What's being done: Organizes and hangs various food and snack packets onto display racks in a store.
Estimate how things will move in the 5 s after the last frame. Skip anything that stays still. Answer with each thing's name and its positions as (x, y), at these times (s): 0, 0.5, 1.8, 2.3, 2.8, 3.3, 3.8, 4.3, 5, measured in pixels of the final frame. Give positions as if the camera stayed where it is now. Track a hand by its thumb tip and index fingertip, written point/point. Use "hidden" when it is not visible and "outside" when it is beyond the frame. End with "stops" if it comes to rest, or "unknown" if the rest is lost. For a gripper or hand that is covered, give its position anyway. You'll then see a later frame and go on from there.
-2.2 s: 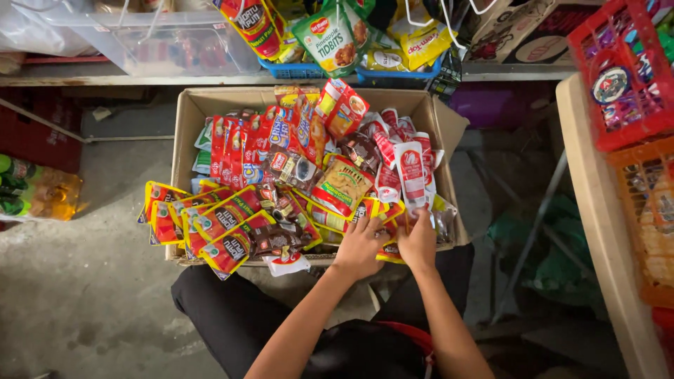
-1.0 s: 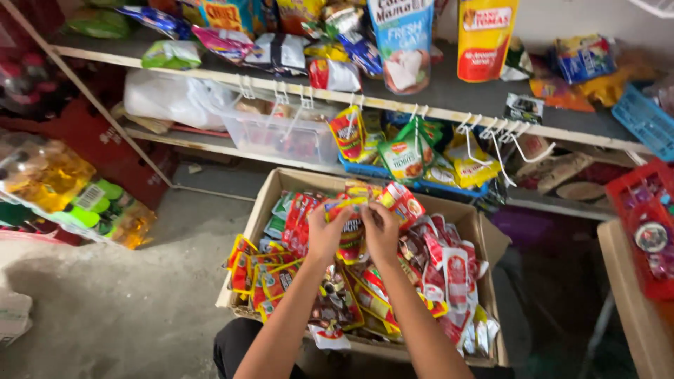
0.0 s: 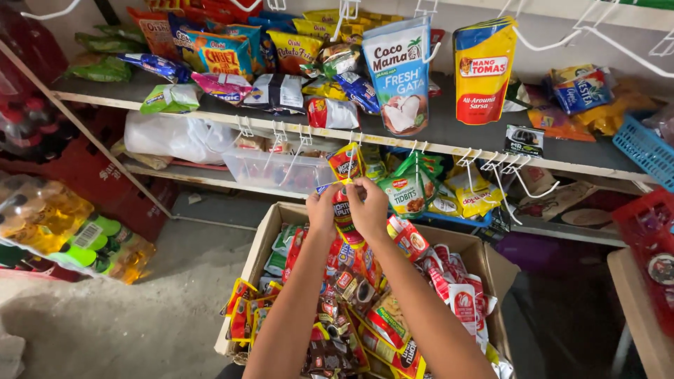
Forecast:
red and yellow Datu Puti sachet: (345, 216) (343, 182) (350, 178) (350, 178) (350, 178) (350, 178) (350, 178) (350, 178) hidden
red and yellow Datu Puti sachet: hidden hidden (422, 357) outside (461, 365) (393, 313) (342, 217) (339, 210) (350, 184)
left hand: (336, 185)/(340, 184) (340, 161)/(336, 162) (442, 309)/(439, 298) (457, 373)/(454, 368) (453, 341)/(455, 343) (399, 295)/(397, 294) (337, 197)/(339, 196) (337, 193)/(340, 191) (343, 167)/(341, 167)
right hand: (348, 184)/(351, 186) (352, 160)/(355, 162) (446, 298)/(446, 289) (463, 358)/(468, 349) (495, 349)/(484, 349) (411, 294)/(410, 292) (350, 193)/(350, 186) (346, 192)/(344, 185) (356, 162)/(356, 157)

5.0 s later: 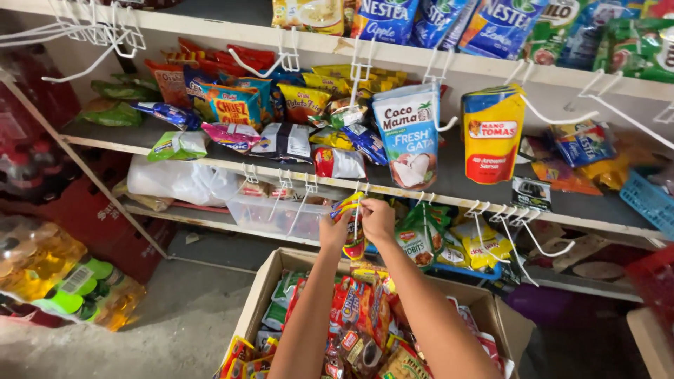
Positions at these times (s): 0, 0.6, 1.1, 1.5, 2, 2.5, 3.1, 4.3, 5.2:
red and yellow Datu Puti sachet: (353, 226) (354, 212) (343, 213) (343, 213) (343, 213) (343, 213) (343, 213) hidden hidden
red and yellow Datu Puti sachet: hidden hidden outside outside outside (361, 349) (333, 267) (336, 218) (345, 260)
left hand: (347, 212)/(345, 212) (356, 246)/(350, 241) outside outside outside (357, 315)/(357, 311) (326, 227)/(330, 231) (338, 214)/(331, 217) outside/(303, 375)
right hand: (361, 207)/(360, 202) (370, 225)/(370, 212) outside outside outside (369, 316)/(369, 317) (342, 229)/(344, 229) (351, 204)/(355, 201) outside

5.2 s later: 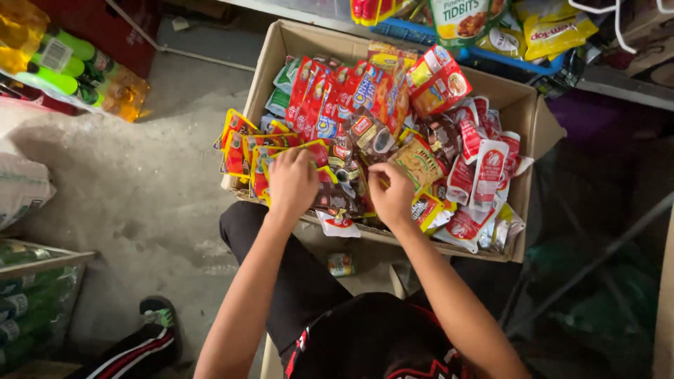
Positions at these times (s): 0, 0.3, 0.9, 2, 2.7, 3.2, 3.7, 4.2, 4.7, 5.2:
red and yellow Datu Puti sachet: (319, 179) (312, 182) (313, 164) (352, 20) outside outside outside stops
red and yellow Datu Puti sachet: (309, 155) (309, 155) (309, 155) (309, 155) (309, 155) (309, 155) (309, 155) (266, 173) (277, 134) (347, 43)
left hand: (314, 169)/(312, 158) (298, 183)/(284, 167) (318, 167)/(310, 141) outside outside outside (218, 101)/(207, 94) (235, 171)/(221, 165) (253, 135)/(243, 129) (343, 3)/(343, 4)
right hand: (373, 171)/(373, 168) (360, 179)/(361, 176) (319, 172)/(318, 155) outside outside outside (260, 98)/(256, 89) (245, 157)/(247, 149) (281, 111)/(286, 115) (371, 4)/(370, 0)

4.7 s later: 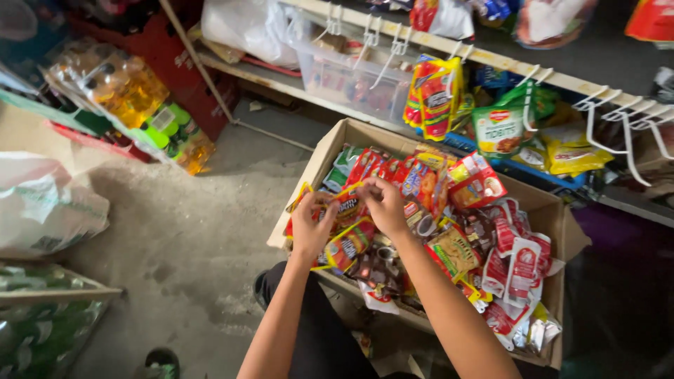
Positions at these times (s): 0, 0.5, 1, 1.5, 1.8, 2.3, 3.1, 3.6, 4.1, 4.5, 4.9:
red and yellow Datu Puti sachet: (347, 206) (421, 145) (437, 124) (433, 125) (438, 107) (434, 95) (443, 97) stops
red and yellow Datu Puti sachet: hidden hidden hidden hidden hidden hidden (359, 241) (354, 245) (394, 227) (428, 195) (459, 161)
left hand: (337, 205)/(330, 199) (422, 121)/(421, 121) (439, 96)/(436, 100) (436, 93)/(436, 96) (440, 82)/(421, 94) (423, 104)/(412, 111) (356, 237)/(352, 229) (351, 251)/(341, 241) (400, 210)/(389, 200) (429, 182)/(419, 180) (452, 159)/(444, 143)
right hand: (358, 189)/(360, 192) (444, 124)/(442, 121) (461, 101)/(459, 104) (453, 98)/(453, 102) (456, 79)/(458, 85) (452, 90)/(459, 85) (366, 234)/(356, 216) (357, 233)/(357, 226) (387, 207)/(375, 198) (453, 176)/(433, 173) (492, 163)/(467, 138)

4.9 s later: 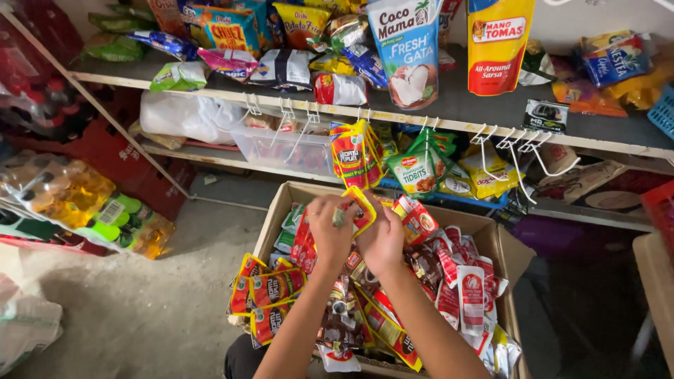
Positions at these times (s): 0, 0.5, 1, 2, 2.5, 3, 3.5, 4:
red and yellow Datu Puti sachet: (358, 211) (347, 196) (344, 191) (346, 153) stops
red and yellow Datu Puti sachet: (276, 286) (276, 286) (276, 286) (276, 286) (268, 286) (260, 285) (270, 286) (310, 240)
left hand: (354, 209)/(342, 198) (343, 182)/(345, 180) (338, 163)/(340, 163) (344, 144)/(333, 149) (316, 213)/(313, 209) (249, 293)/(244, 287) (260, 292)/(254, 288) (303, 222)/(304, 220)
right hand: (387, 207)/(363, 189) (355, 178)/(352, 168) (351, 162)/(351, 167) (353, 140)/(357, 144) (317, 203)/(320, 196) (261, 282)/(258, 270) (268, 278)/(269, 273) (315, 219)/(315, 217)

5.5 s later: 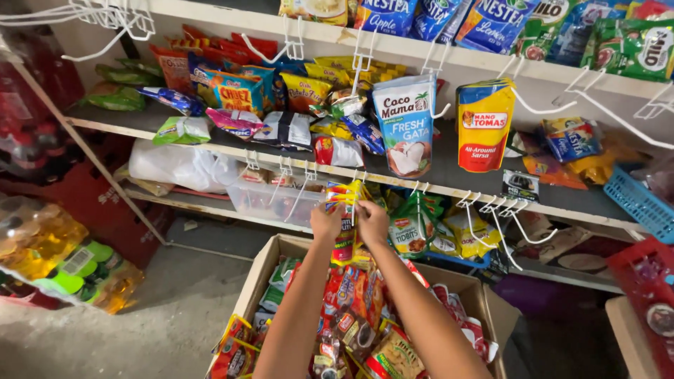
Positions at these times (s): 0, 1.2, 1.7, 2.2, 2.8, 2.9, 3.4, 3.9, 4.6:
red and yellow Datu Puti sachet: hidden outside outside (298, 345) (346, 239) (349, 239) (350, 229) (354, 227) (346, 217)
left hand: (343, 205)/(336, 204) (255, 373)/(248, 370) outside (289, 329)/(291, 330) (339, 215)/(342, 221) (343, 210)/(345, 214) (347, 205)/(339, 207) (350, 197)/(340, 202) (276, 293)/(270, 291)
right hand: (356, 206)/(359, 202) (271, 370)/(264, 357) outside/(260, 368) (306, 325)/(305, 324) (356, 218)/(355, 220) (358, 211)/(358, 215) (358, 205)/(362, 208) (361, 198)/(363, 189) (296, 284)/(298, 273)

